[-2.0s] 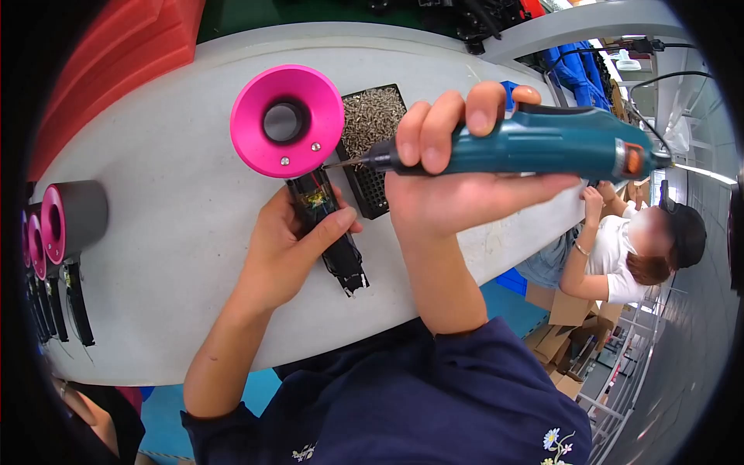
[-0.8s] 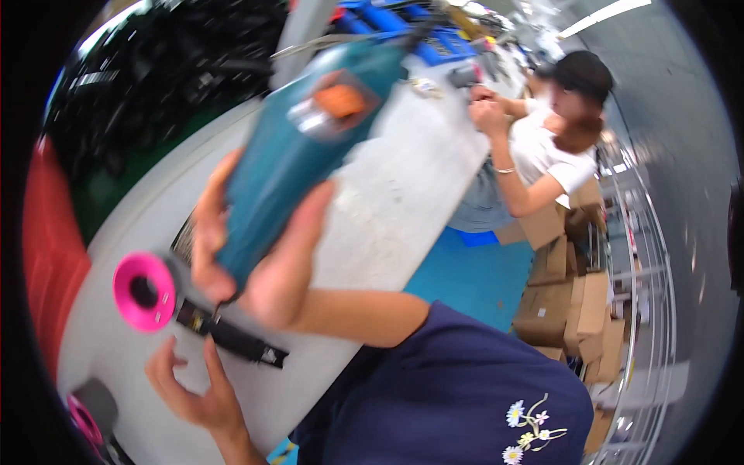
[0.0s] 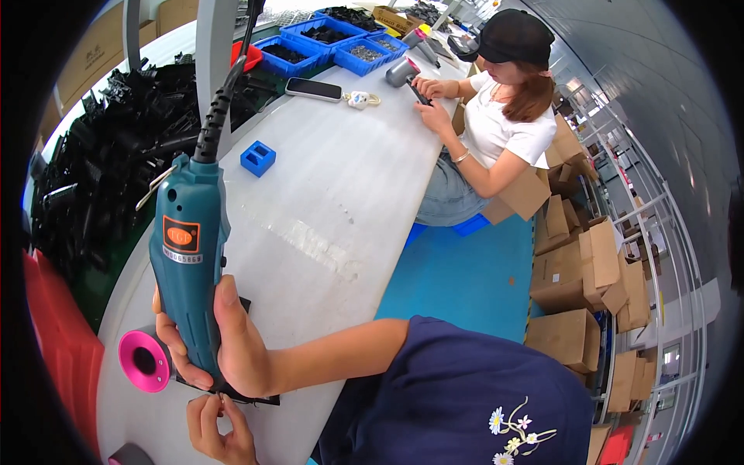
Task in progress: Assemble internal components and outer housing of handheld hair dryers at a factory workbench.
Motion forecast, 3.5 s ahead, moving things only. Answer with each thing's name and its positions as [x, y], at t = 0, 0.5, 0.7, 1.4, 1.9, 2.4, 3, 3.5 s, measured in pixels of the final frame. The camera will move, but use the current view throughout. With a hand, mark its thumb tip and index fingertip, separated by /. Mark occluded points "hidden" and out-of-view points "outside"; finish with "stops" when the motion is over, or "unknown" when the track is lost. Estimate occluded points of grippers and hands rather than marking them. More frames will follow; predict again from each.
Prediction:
teal electric screwdriver: [189, 267] [182, 278] [181, 283] [193, 311] [204, 335] [168, 353] [197, 365] [245, 258]
left hand: [220, 398]/[217, 400] [231, 398]/[228, 400] [232, 396]/[229, 400] [215, 343]/[199, 355] [221, 372]/[209, 358] [223, 367]/[211, 356] [224, 368]/[215, 356] [217, 371]/[209, 357]
right hand: [235, 267]/[161, 309] [231, 279]/[164, 323] [223, 293]/[155, 321] unknown

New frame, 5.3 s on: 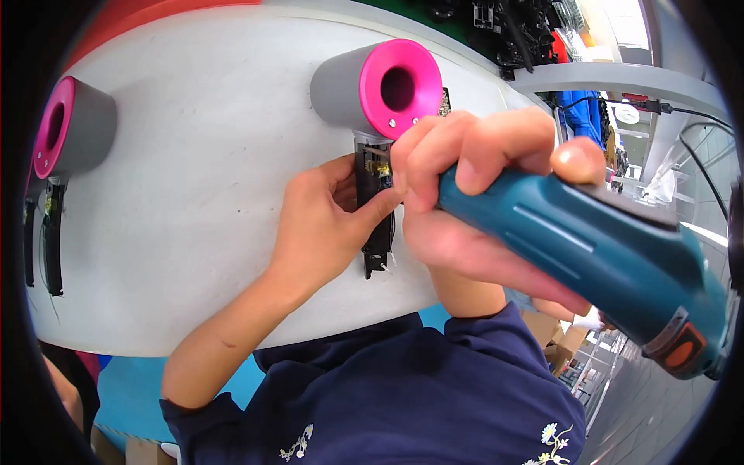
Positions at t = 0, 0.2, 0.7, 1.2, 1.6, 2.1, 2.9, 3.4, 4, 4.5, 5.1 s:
grey and pink hair dryer: [374, 126] [375, 127] [333, 106] [339, 104] [331, 100] [335, 99] [336, 96] [333, 99] [332, 100] [340, 97] [355, 99]
teal electric screwdriver: [564, 242] [559, 259] [569, 188] [564, 188] [570, 212] [550, 277] [579, 233] [562, 209] [559, 210] [568, 245] [519, 338]
left hand: [394, 192]/[380, 174] [396, 195]/[384, 180] [362, 171]/[348, 145] [364, 169]/[348, 143] [367, 154]/[349, 138] [371, 152]/[353, 144] [370, 151]/[352, 142] [367, 149]/[350, 141] [368, 148]/[351, 140] [382, 148]/[362, 133] [394, 150]/[375, 140]
right hand: [613, 294]/[628, 160] [598, 298]/[610, 163] [591, 236]/[576, 146] [577, 244]/[561, 137] [583, 271]/[586, 165] [528, 287]/[579, 231] [601, 283]/[610, 198] [568, 264]/[563, 159] [568, 265]/[564, 162] [581, 295]/[594, 197] [512, 324]/[542, 280]

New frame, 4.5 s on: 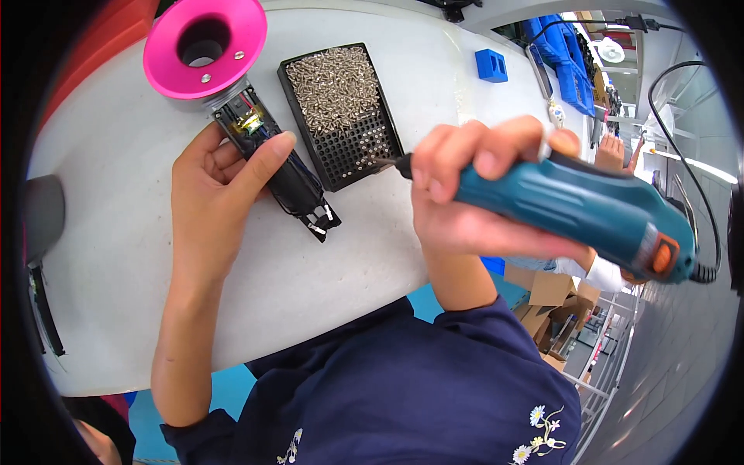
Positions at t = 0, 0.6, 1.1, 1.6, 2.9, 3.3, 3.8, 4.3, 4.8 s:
grey and pink hair dryer: [228, 93] [242, 92] [252, 82] [525, 104] [534, 121] stops
teal electric screwdriver: [558, 207] [476, 366] [496, 326] [577, 254] [470, 100] stops
grey and pink hair dryer: [41, 239] [41, 239] [41, 239] [41, 239] [67, 200] [148, 180] [194, 205] [209, 202] [162, 276]
left hand: [286, 133]/[271, 121] [302, 130]/[288, 124] [299, 136]/[286, 129] [525, 162]/[518, 151] [96, 231]/[84, 217] [197, 215]/[185, 196] [245, 225]/[236, 218] [249, 226]/[242, 216] [216, 253]/[215, 233]
right hand: [584, 274]/[583, 133] [449, 362]/[481, 306] [507, 370]/[504, 269] [613, 319]/[542, 243] unknown

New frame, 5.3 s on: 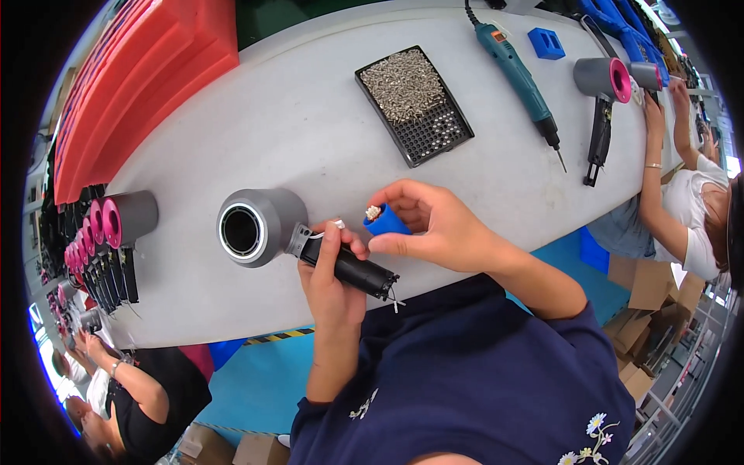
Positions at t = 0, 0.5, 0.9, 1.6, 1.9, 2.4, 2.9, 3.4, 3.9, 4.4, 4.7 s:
blue cylindrical motor: [385, 223] [378, 222] [376, 206] [381, 224] [386, 215] [381, 232] [377, 234] [372, 235] [374, 238] [378, 235] [380, 234]
left hand: [328, 227]/[334, 223] [331, 222]/[335, 224] [335, 222]/[336, 224] [343, 223]/[338, 226] [343, 228]/[340, 230] [346, 234]/[349, 239] [344, 235]/[349, 236] [338, 239]/[341, 240] [344, 239]/[349, 241] [340, 237]/[345, 239] [346, 236]/[349, 237]
right hand: [379, 242]/[371, 205] [376, 238]/[362, 198] [382, 204]/[363, 215] [391, 219]/[365, 211] [396, 232]/[374, 192] [394, 240]/[372, 209] [389, 243]/[366, 210] [387, 243]/[361, 211] [392, 247]/[365, 218] stops

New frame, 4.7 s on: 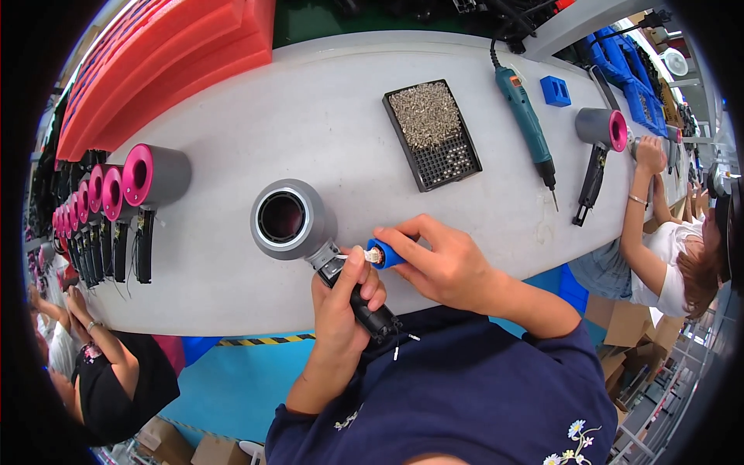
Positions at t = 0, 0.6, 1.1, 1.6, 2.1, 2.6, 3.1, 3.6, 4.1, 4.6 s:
blue cylindrical motor: [386, 252] [384, 252] [383, 252] [408, 270] [407, 258] [389, 255] [382, 254] [385, 255] [380, 252] [387, 251]
right hand: [399, 263]/[381, 231] [395, 267]/[382, 231] [398, 266]/[388, 232] [387, 270]/[387, 245] [375, 262]/[379, 251] [390, 270]/[381, 235] [388, 267]/[373, 231] [393, 273]/[377, 234] stops

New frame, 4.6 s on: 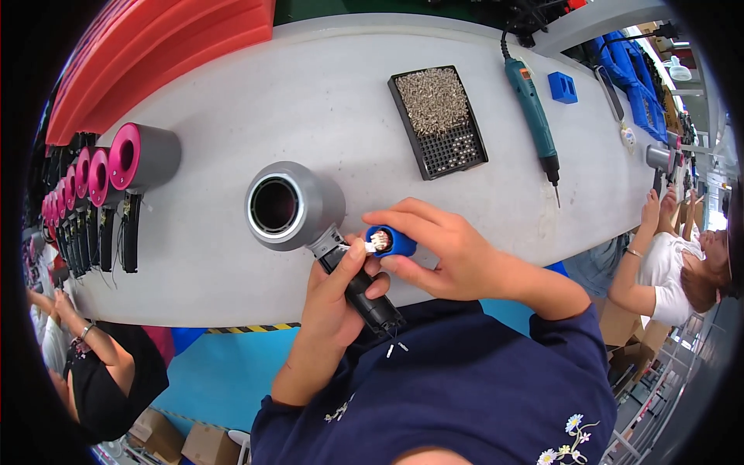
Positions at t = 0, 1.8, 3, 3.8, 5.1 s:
grey and pink hair dryer: [316, 230] [290, 245] [298, 238] [294, 241] [349, 362]
blue cylindrical motor: [389, 242] [408, 238] [382, 244] [375, 242] [398, 295]
left hand: [356, 241]/[361, 242] [338, 242]/[330, 221] [343, 248]/[332, 236] [346, 250]/[330, 241] [378, 301]/[348, 311]
right hand: [391, 262]/[376, 228] [365, 245]/[362, 239] [376, 257]/[361, 224] [380, 259]/[365, 219] [398, 315]/[377, 280]

